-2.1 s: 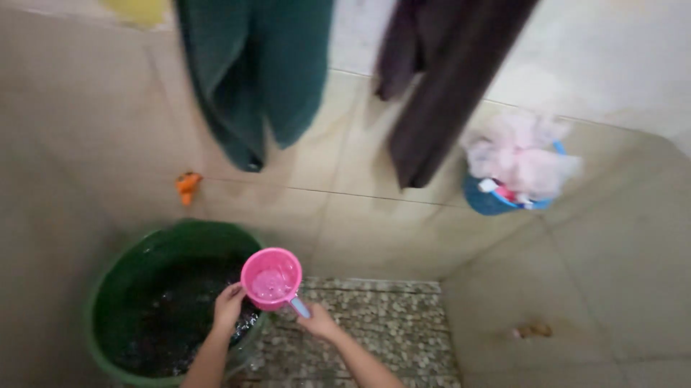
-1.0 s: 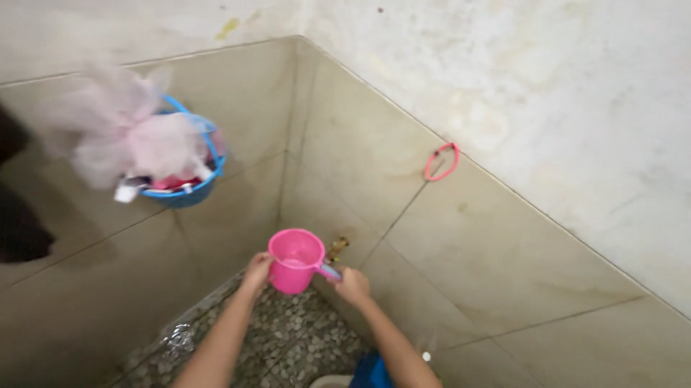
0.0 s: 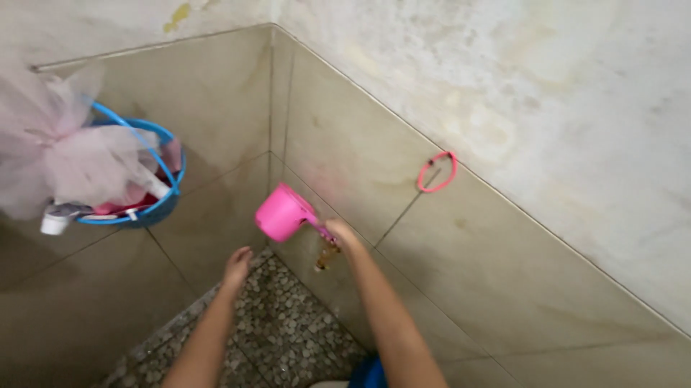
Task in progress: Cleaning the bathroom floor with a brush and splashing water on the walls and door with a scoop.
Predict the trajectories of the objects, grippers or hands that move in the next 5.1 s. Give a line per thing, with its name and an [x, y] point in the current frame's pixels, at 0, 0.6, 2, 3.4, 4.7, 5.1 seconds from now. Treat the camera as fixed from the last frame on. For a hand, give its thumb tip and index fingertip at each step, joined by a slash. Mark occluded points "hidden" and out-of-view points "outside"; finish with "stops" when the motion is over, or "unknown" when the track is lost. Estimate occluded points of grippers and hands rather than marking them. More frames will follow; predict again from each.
pink plastic water scoop: [284, 213] [265, 186] [362, 286] outside outside outside
left hand: [253, 246]/[252, 243] [223, 253]/[222, 249] [314, 343]/[310, 327] outside outside outside
right hand: [317, 223]/[318, 230] [304, 202]/[301, 211] [393, 327]/[388, 329] outside outside outside

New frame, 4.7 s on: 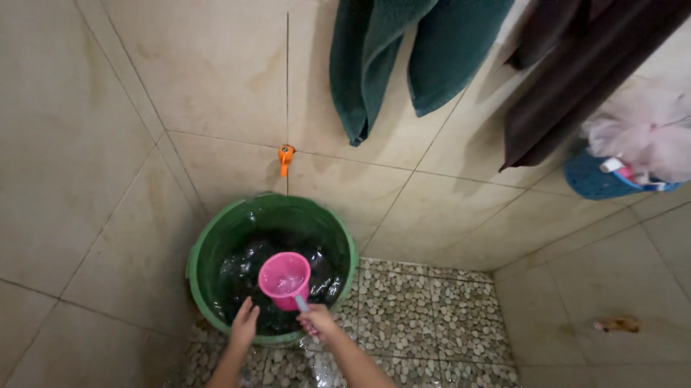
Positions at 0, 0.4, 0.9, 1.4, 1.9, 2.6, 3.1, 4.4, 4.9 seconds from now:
pink plastic water scoop: [285, 280] [316, 250] [336, 210] [324, 192] [323, 190] [329, 207] [355, 236] [586, 352] [625, 335]
orange tap handle: [286, 153] [286, 153] [286, 153] [287, 153] [293, 159] [297, 172] [301, 176] hidden hidden
left hand: [261, 295]/[253, 283] [277, 253]/[274, 243] [296, 190]/[293, 177] [284, 176]/[289, 160] [287, 180]/[298, 164] [305, 182]/[296, 170] [339, 229]/[331, 229] [555, 323]/[550, 329] [584, 296]/[586, 301]
right hand: [298, 317]/[298, 313] [332, 290]/[334, 289] [351, 254]/[354, 252] [342, 237]/[341, 230] [332, 232]/[335, 227] [339, 252]/[340, 251] [368, 290]/[369, 285] outside [624, 377]/[627, 379]

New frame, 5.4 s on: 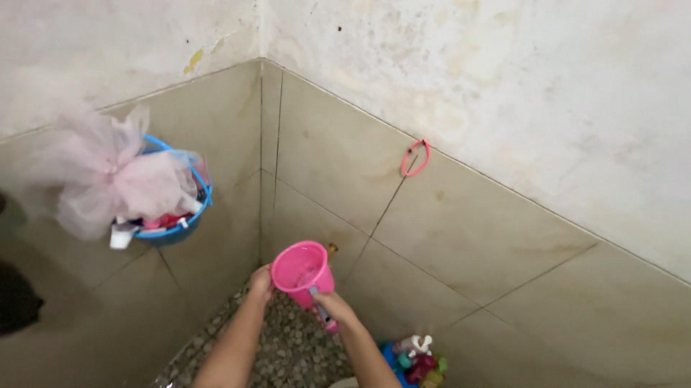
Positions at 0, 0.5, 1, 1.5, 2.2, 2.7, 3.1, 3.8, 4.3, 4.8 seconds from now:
pink plastic water scoop: [302, 273] [291, 209] [272, 218] [329, 238] [357, 302] [357, 302] [361, 307] [353, 261] [293, 259] [184, 322]
left hand: [275, 263]/[282, 259] [257, 204]/[263, 197] [236, 226]/[238, 215] [290, 243]/[295, 232] [343, 283]/[346, 284] [347, 283]/[352, 281] [347, 289]/[349, 286] [333, 269]/[334, 260] [247, 286]/[242, 269] outside
right hand: [313, 297]/[312, 303] [282, 229]/[284, 238] [265, 241]/[266, 248] [314, 261]/[319, 268] [353, 341]/[357, 343] [372, 325]/[366, 334] [379, 332]/[377, 341] [370, 292]/[365, 301] [316, 284]/[311, 293] [217, 362]/[219, 346]

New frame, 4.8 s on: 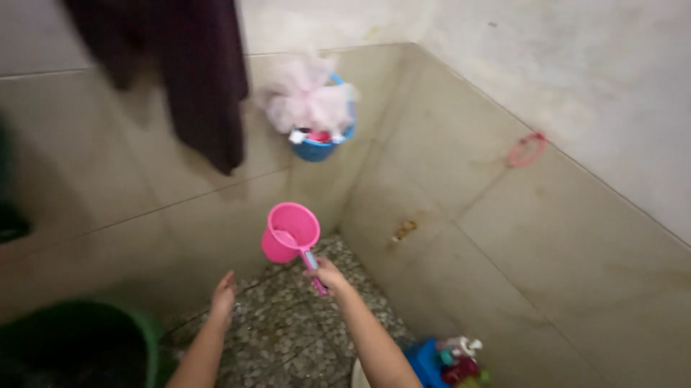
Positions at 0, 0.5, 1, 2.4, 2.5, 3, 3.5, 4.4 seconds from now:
pink plastic water scoop: [290, 232] [160, 300] [123, 319] [188, 285] [216, 275] [330, 247] [393, 233] [432, 211]
left hand: [236, 277]/[235, 258] [124, 345]/[117, 324] outside/[37, 381] [161, 321]/[152, 302] [187, 308]/[180, 290] [302, 255]/[301, 235] [356, 232]/[355, 217] [361, 210]/[364, 195]
right hand: [304, 271]/[307, 262] [201, 330]/[198, 313] [163, 338]/[153, 331] [212, 330]/[212, 320] [238, 321]/[234, 309] [337, 284]/[336, 277] [395, 239]/[396, 245] [417, 215]/[419, 221]

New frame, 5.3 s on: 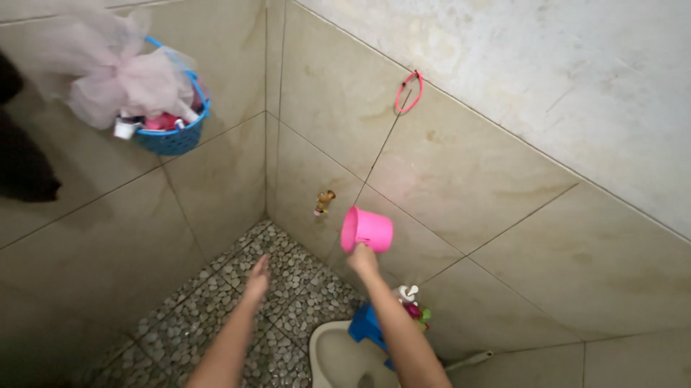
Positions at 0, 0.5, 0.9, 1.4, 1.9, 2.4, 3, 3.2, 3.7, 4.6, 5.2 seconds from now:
pink plastic water scoop: [366, 232] [289, 213] [217, 250] outside outside outside outside outside [235, 328] [235, 258] [324, 201]
left hand: [268, 271]/[267, 250] [211, 300]/[202, 272] [166, 368]/[149, 347] outside outside outside outside outside outside [187, 365]/[170, 337] [238, 296]/[232, 270]
right hand: [353, 257]/[357, 252] [291, 254]/[290, 235] [261, 297]/[240, 268] outside outside outside outside outside [249, 339]/[251, 346] [239, 281]/[241, 273] [323, 228]/[325, 220]

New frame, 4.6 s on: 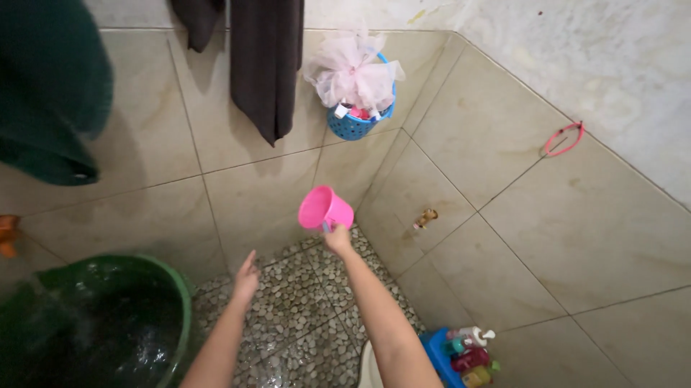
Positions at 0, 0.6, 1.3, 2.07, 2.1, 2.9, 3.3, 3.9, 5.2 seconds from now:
pink plastic water scoop: [325, 210] [417, 197] [442, 258] [363, 242] [356, 241] [177, 300] [191, 314] [180, 365] [259, 278]
left hand: [259, 272]/[256, 246] [316, 240]/[320, 217] [353, 270]/[359, 250] [300, 293]/[304, 266] [293, 295]/[298, 268] [127, 367]/[121, 340] outside/[102, 362] [123, 383]/[114, 358] [224, 300]/[221, 283]
right hand: [321, 230]/[324, 225] [407, 220]/[411, 214] [432, 287]/[436, 276] [371, 292]/[368, 271] [365, 293]/[363, 271] [205, 336]/[197, 320] [213, 341]/[211, 328] [192, 380]/[195, 376] [268, 322]/[268, 325]

